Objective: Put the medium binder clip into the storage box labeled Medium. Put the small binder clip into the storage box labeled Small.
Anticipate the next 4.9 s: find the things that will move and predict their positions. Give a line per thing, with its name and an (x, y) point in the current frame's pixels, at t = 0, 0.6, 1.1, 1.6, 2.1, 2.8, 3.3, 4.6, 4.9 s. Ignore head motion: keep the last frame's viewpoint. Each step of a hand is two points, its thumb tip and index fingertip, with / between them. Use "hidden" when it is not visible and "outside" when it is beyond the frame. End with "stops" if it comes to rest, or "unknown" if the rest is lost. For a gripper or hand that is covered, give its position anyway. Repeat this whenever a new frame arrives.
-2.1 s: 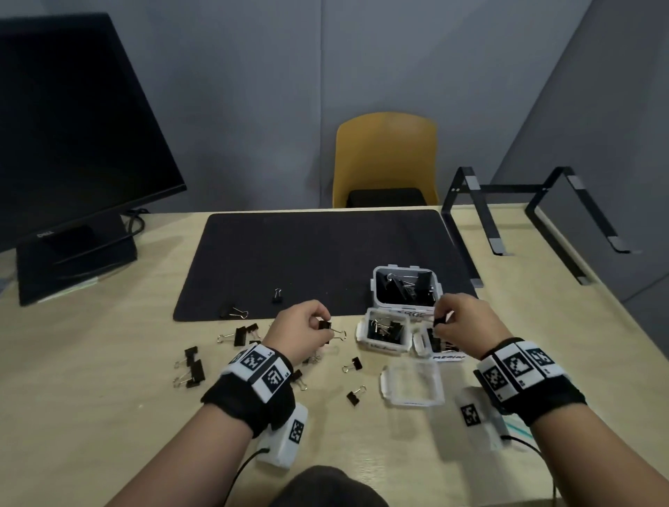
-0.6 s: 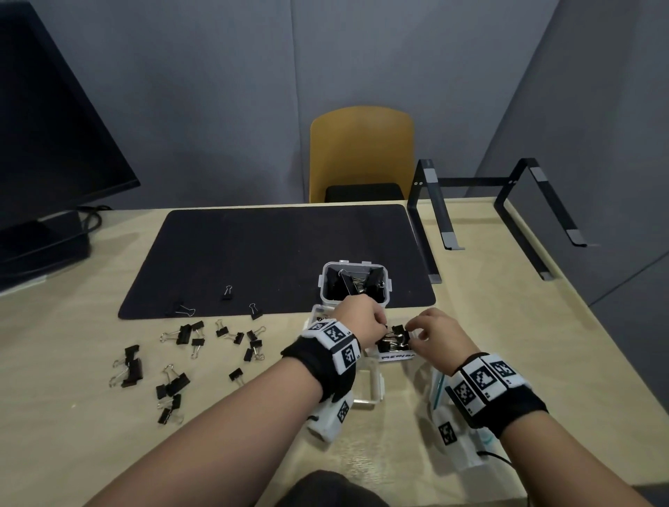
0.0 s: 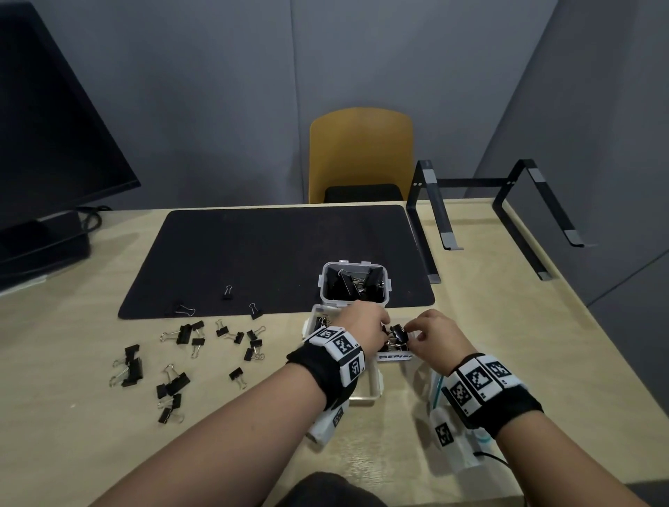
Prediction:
medium black binder clip: (184, 335) (184, 335) (184, 335) (184, 335) (184, 335) (219, 328) (308, 323) hidden hidden
medium black binder clip: (182, 309) (182, 309) (182, 309) (182, 309) (182, 309) (184, 311) (221, 329) (320, 327) (370, 331)
left hand: (383, 329)/(389, 318) (370, 331)/(378, 317) (287, 341)/(286, 326) (173, 362)/(170, 340) (152, 343)/(153, 330) (171, 316)/(181, 302) (227, 332)/(224, 320) (326, 334)/(327, 314) (373, 336)/(374, 319)
right hand: (410, 337)/(402, 329) (406, 340)/(400, 327) (346, 334)/(342, 323) (244, 357)/(242, 347) (182, 343)/(184, 321) (209, 334)/(214, 316) (297, 328)/(304, 318) (396, 348)/(398, 316) (394, 354)/(398, 315)

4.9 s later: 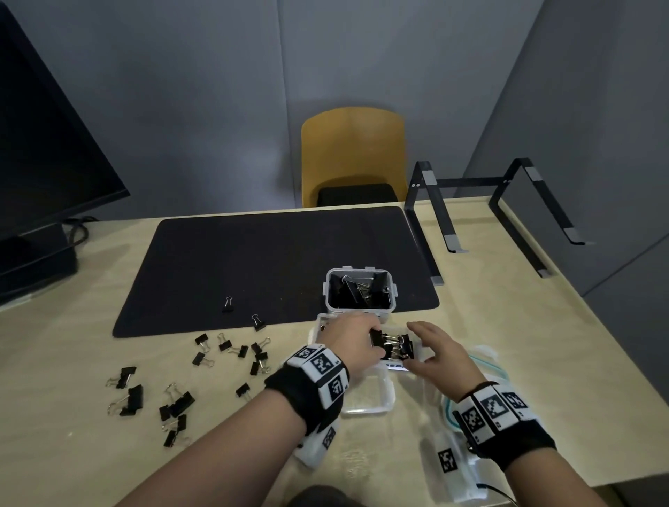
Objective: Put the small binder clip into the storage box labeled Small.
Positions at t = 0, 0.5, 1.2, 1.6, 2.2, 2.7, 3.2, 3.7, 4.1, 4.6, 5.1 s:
medium black binder clip: (182, 404) (182, 404) (182, 404) (182, 404) (182, 404) (182, 404) (222, 381) (264, 357) (297, 338) (311, 323) (321, 325)
left hand: (383, 344)/(383, 326) (391, 343)/(398, 333) (400, 365)/(389, 325) (396, 364)/(391, 328) (397, 363)/(391, 328) (259, 371)/(261, 351) (183, 400)/(197, 383) (227, 366)/(238, 341) (303, 338)/(305, 315) (314, 323)/(320, 303) (321, 325)/(325, 313)

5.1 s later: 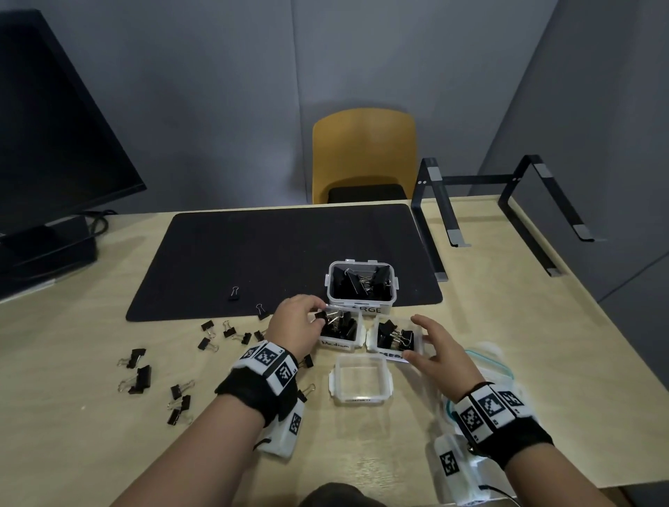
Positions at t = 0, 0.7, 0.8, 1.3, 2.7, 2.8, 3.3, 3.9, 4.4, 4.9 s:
medium black binder clip: (321, 315) (334, 325) hidden hidden hidden hidden hidden hidden hidden hidden
left hand: (321, 314)/(326, 303) (346, 321)/(345, 307) (344, 322)/(339, 312) (318, 316)/(318, 323) (340, 329)/(344, 314) (335, 329)/(342, 317) (335, 328)/(339, 315) (281, 353)/(284, 334) (239, 384)/(247, 358) (235, 382)/(252, 355)
right hand: (403, 352)/(411, 316) (403, 352)/(411, 316) (404, 352)/(411, 316) (404, 352)/(411, 316) (404, 352)/(411, 315) (404, 352)/(411, 315) (403, 352)/(411, 316) (405, 341)/(410, 312) (303, 373)/(301, 352) (295, 391)/(293, 387)

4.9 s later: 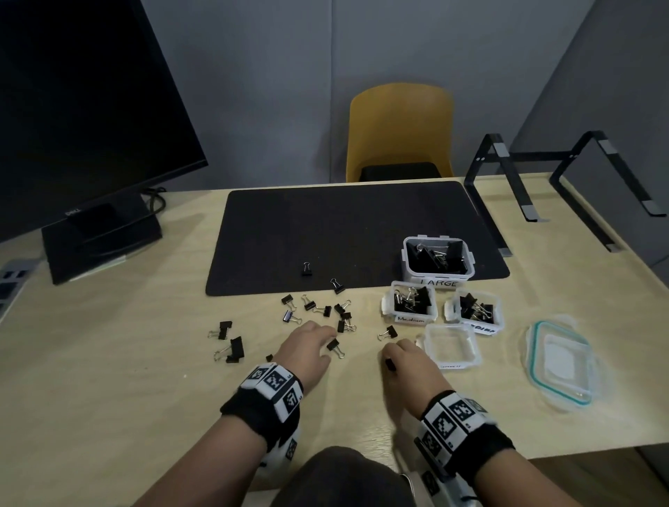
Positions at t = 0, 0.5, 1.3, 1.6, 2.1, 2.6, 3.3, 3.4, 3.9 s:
small black binder clip: (390, 364) (410, 345) hidden hidden hidden hidden hidden hidden hidden
small black binder clip: (332, 345) (337, 343) (446, 348) hidden hidden hidden hidden hidden hidden
small black binder clip: (341, 326) (341, 326) (341, 326) (341, 326) (341, 326) (344, 323) (358, 336) (355, 333) hidden
small black binder clip: (346, 316) (346, 316) (346, 316) (346, 316) (346, 316) (350, 316) (360, 319) (360, 318) (378, 324)
left hand: (327, 351)/(338, 327) (342, 342)/(340, 334) (455, 351)/(448, 331) (407, 337)/(405, 324) (350, 325)/(341, 301) (347, 319)/(346, 313) (362, 335)/(353, 314) (356, 333)/(352, 314) (386, 325)/(386, 321)
right hand: (388, 359)/(381, 356) (400, 342)/(401, 339) (462, 339)/(459, 333) (438, 337)/(431, 328) (400, 344)/(388, 325) (398, 327)/(397, 329) (449, 352)/(449, 315) (445, 358)/(447, 313) (436, 353)/(441, 311)

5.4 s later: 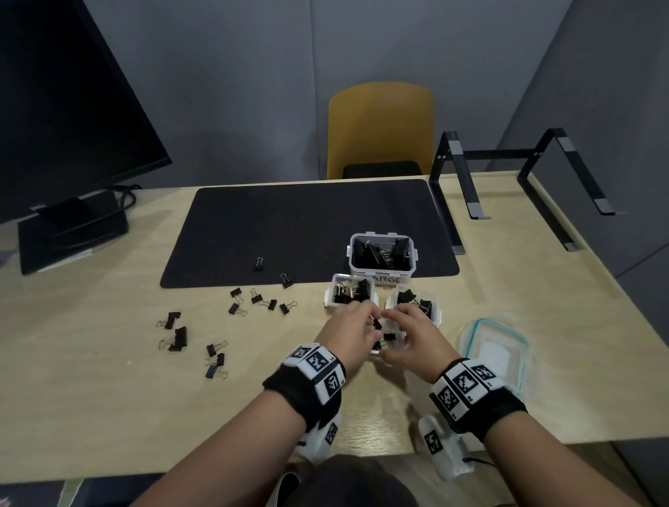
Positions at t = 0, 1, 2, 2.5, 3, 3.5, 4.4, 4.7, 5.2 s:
small clear box labeled Small: (387, 339) (372, 342) (374, 337) (375, 338) (383, 338) (374, 338) (385, 336) (371, 336) (370, 335)
small black binder clip: (211, 350) (214, 349) (234, 337) (290, 324) hidden hidden hidden hidden hidden
small black binder clip: (211, 371) (211, 371) (211, 371) (211, 371) (211, 371) (211, 371) (211, 371) (211, 371) (277, 351)
left hand: (381, 325)/(381, 313) (220, 360)/(215, 341) (240, 343)/(233, 324) (294, 324)/(292, 317) (374, 327)/(369, 310) (235, 351)/(239, 336) (378, 321)/(377, 306) (263, 354)/(265, 328) (230, 368)/(228, 357)

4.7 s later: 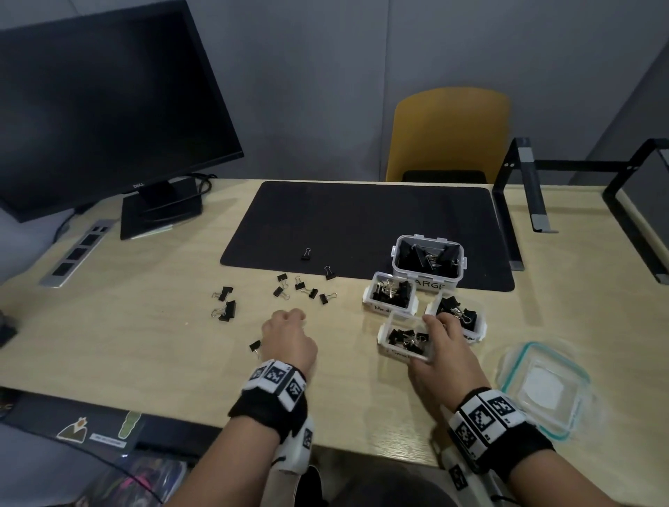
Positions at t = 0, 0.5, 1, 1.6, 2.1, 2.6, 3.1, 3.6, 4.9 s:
small clear box labeled Small: (406, 339) (405, 338) (409, 340) (409, 340) (429, 343) stops
small black binder clip: (255, 345) (313, 336) (382, 326) hidden hidden hidden hidden hidden hidden
small black binder clip: (323, 299) (323, 299) (323, 299) (323, 299) (323, 299) (322, 299) (325, 311) (338, 314) hidden
small blue-black binder clip: (278, 292) (278, 292) (278, 292) (278, 292) (278, 292) (278, 292) (282, 297) (304, 305) hidden
left hand: (298, 336)/(303, 313) (267, 344)/(267, 334) (386, 329)/(384, 326) (339, 320)/(342, 319) (259, 313)/(263, 309) (258, 306)/(264, 297) (272, 297)/(285, 291) (302, 307)/(305, 301) (301, 301)/(303, 291)
right hand: (411, 357)/(422, 311) (409, 358)/(423, 311) (408, 356)/(422, 311) (406, 352)/(422, 308) (345, 316)/(351, 296) (317, 316)/(318, 299) (320, 306)/(323, 307) (331, 312)/(334, 306) (342, 314)/(341, 304)

